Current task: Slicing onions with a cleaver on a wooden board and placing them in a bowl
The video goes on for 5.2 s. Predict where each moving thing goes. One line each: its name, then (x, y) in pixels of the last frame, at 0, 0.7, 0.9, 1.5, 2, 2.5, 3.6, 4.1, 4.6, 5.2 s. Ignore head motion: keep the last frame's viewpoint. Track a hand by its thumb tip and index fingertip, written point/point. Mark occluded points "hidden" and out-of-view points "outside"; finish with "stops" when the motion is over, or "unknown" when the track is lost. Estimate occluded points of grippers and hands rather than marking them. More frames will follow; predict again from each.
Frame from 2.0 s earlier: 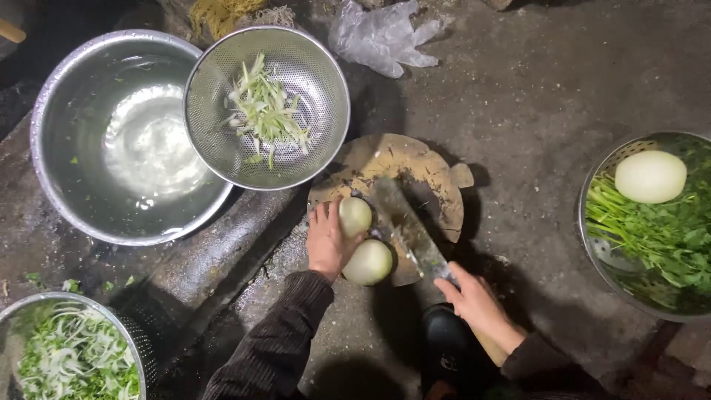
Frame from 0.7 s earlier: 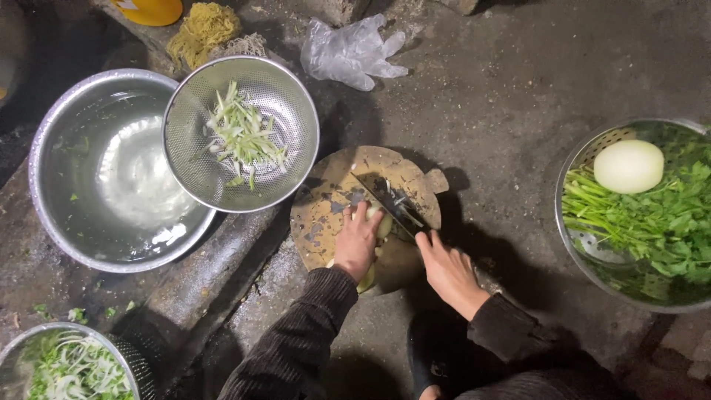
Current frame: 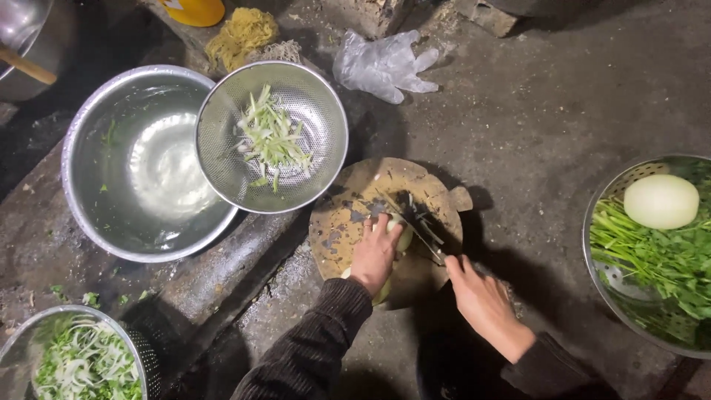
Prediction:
left hand: (374, 259)/(396, 224) (378, 247)/(393, 236) (380, 246)/(394, 236) (379, 245)/(392, 235) (381, 245)/(392, 235) (381, 244)/(391, 236) (394, 254)/(391, 240) (397, 255)/(391, 237) (398, 254)/(391, 233) (376, 250)/(388, 235)
right hand: (461, 281)/(453, 278) (455, 275)/(442, 264) (456, 279)/(442, 266) (448, 266)/(434, 252) (448, 274)/(441, 263) (454, 279)/(445, 266) (443, 267)/(435, 256) (447, 272)/(439, 260) (453, 276)/(445, 272) (450, 271)/(437, 266)

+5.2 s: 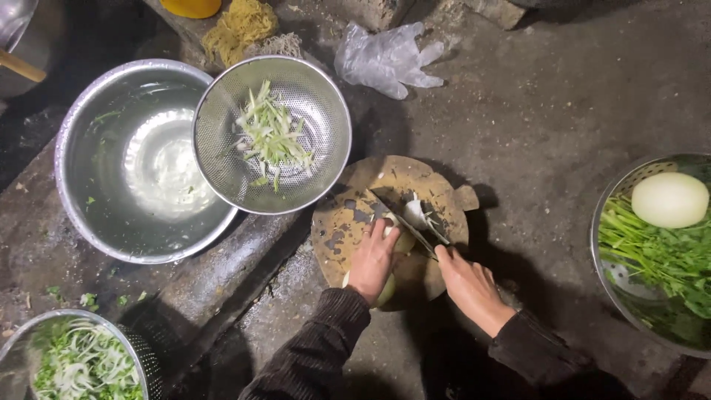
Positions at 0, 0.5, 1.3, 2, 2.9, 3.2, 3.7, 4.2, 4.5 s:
cleaver with wooden handle: (404, 223) (404, 222) (415, 216) (331, 169) (429, 235) (430, 254) (419, 242) (419, 247) (404, 227)
peeled onion half: (394, 236) (395, 236) (394, 240) (382, 244) (392, 238) stops
bunch of thin onion slices: hidden hidden (407, 223) (294, 161) (271, 175) stops
left hand: (380, 251)/(393, 236) (395, 252)/(391, 236) (397, 255)/(385, 232) (330, 209)/(320, 146) (391, 258)/(399, 239) (377, 259)/(393, 242) stops
right hand: (456, 272)/(443, 267) (448, 270)/(436, 258) (453, 257)/(453, 250) (371, 179)/(363, 166) (459, 289)/(469, 287) (478, 306)/(482, 313) (473, 300)/(457, 283) (477, 305)/(468, 302) (449, 279)/(440, 272)

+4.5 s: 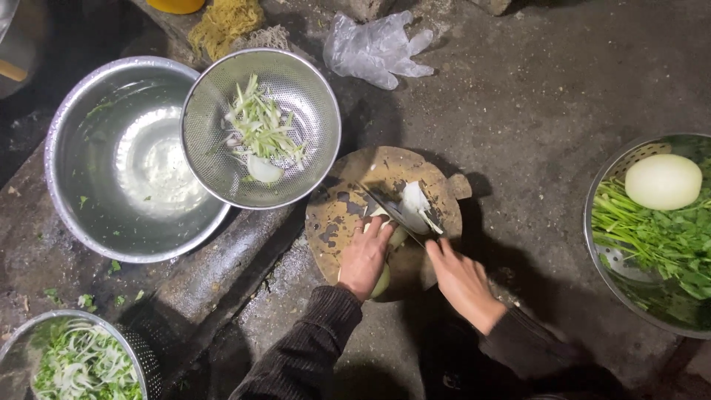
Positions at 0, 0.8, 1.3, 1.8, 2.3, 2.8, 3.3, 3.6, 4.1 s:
cleaver with wooden handle: (398, 217) (404, 217) (394, 213) (408, 231) (395, 210) (405, 227) (404, 226) (394, 219) (406, 227)
left hand: (370, 247)/(385, 231) (387, 246)/(384, 236) (386, 244)/(384, 237) (371, 245)/(383, 232) (379, 242)/(382, 231) (370, 246)/(382, 228) (387, 247)/(383, 238) (389, 248)/(384, 239) (374, 244)/(382, 233)
right hand: (444, 267)/(435, 261) (443, 263)/(437, 249) (438, 259)/(427, 245) (454, 278)/(454, 275) (426, 251)/(433, 247) (454, 275)/(450, 274) (444, 271)/(437, 261) (437, 268)/(428, 253) (443, 274)/(444, 267)

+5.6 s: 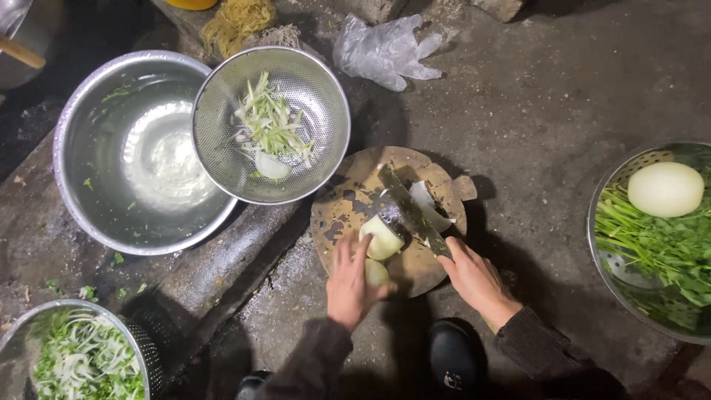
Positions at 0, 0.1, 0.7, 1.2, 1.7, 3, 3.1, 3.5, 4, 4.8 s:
cleaver with wooden handle: (413, 214) (414, 214) (412, 223) (349, 176) (464, 203) (400, 194) (382, 188) (399, 187) (433, 205) (430, 234)
peeled onion half: (382, 237) (382, 237) (379, 237) (376, 235) (380, 230) (382, 229) (382, 229) (382, 229) (400, 222) (400, 222)
fine-mesh steel colander: (271, 124) (271, 124) (271, 124) (271, 124) (271, 124) (271, 124) (271, 124) (274, 126) (282, 144) (282, 144)
bunch of thin onion slices: (392, 211) (392, 211) (402, 209) (303, 146) (287, 168) (287, 168) (287, 168) hidden hidden hidden
bunch of thin onion slices: (428, 204) (428, 204) (428, 204) (428, 204) (428, 204) (338, 149) (317, 140) (290, 159) (290, 159) hidden
left hand: (392, 289)/(370, 234) (383, 304)/(365, 244) (398, 235)/(391, 219) (311, 164)/(320, 155) (394, 229)/(398, 225) (366, 179)/(367, 148) (346, 174)/(351, 150) (299, 178)/(299, 151) (399, 246)/(398, 219) (403, 233)/(400, 226)
right hand: (436, 258)/(446, 240) (441, 258)/(449, 254) (458, 263)/(461, 250) (398, 176)/(398, 186) (480, 253)/(501, 236) (423, 220)/(429, 204) (401, 214)/(413, 197) (434, 223)/(441, 208) (453, 259)/(463, 247) (475, 289)/(481, 293)

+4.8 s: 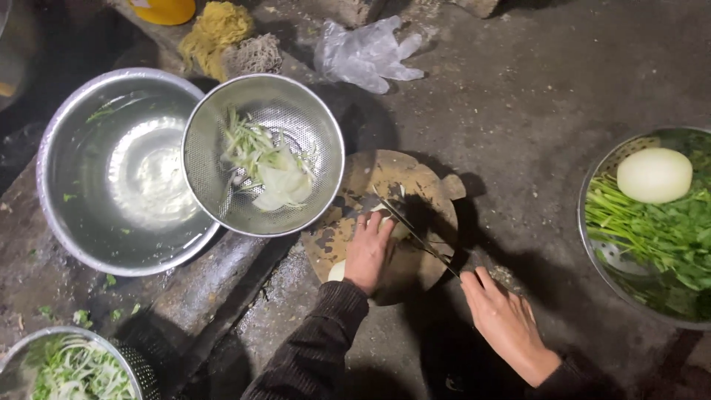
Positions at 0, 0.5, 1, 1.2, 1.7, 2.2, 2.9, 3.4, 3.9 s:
cleaver with wooden handle: (419, 234) (427, 243) (408, 224) (419, 237) (415, 233) (398, 210) (406, 220) (397, 211) (399, 216)
right hand: (467, 287)/(473, 291) (476, 299)/(477, 299) (454, 273)/(446, 259) (471, 292)/(466, 289) (468, 290)/(459, 284) (438, 253)/(434, 242) (436, 262)/(437, 252) (435, 256)/(427, 240) (439, 266)/(432, 250)

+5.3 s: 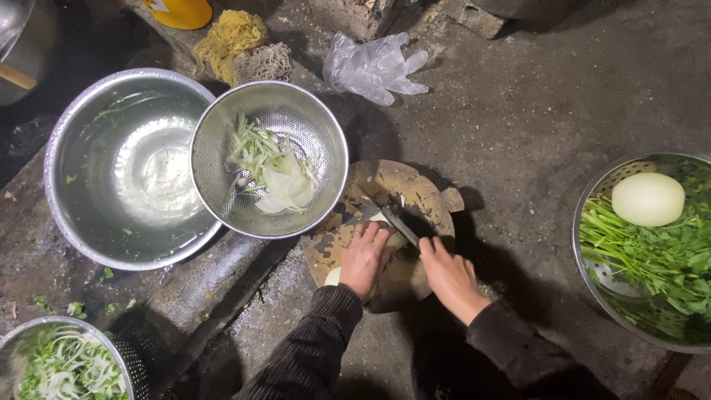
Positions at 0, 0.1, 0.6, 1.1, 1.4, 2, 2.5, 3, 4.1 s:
cleaver with wooden handle: (396, 222) (404, 221) (392, 213) (304, 184) (330, 190) (493, 301) (459, 274) (379, 229) (422, 253)
peeled onion half: (384, 231) (385, 231) (385, 234) (375, 241) (375, 241) (389, 230) (389, 230) (366, 246) (381, 232)
bunch of thin onion slices: (405, 220) (405, 220) (405, 220) (306, 180) (292, 183) (276, 186) hidden hidden hidden
bunch of thin onion slices: hidden hidden hidden hidden hidden (416, 222) (416, 209) (284, 173) (274, 174)
left hand: (391, 249)/(384, 242) (391, 250)/(384, 242) (384, 255)/(368, 237) (348, 231)/(336, 182) (318, 210)/(302, 163) (421, 255)/(410, 215) (418, 233)/(408, 209) (323, 204)/(329, 170) (376, 252)/(385, 238)
right hand: (424, 261)/(423, 248) (422, 256)/(429, 241) (433, 258)/(439, 252) (361, 211)/(363, 197) (383, 210)/(380, 201) (530, 382)/(523, 342) (479, 310)/(480, 317) (396, 247)/(404, 233) (474, 306)/(478, 309)

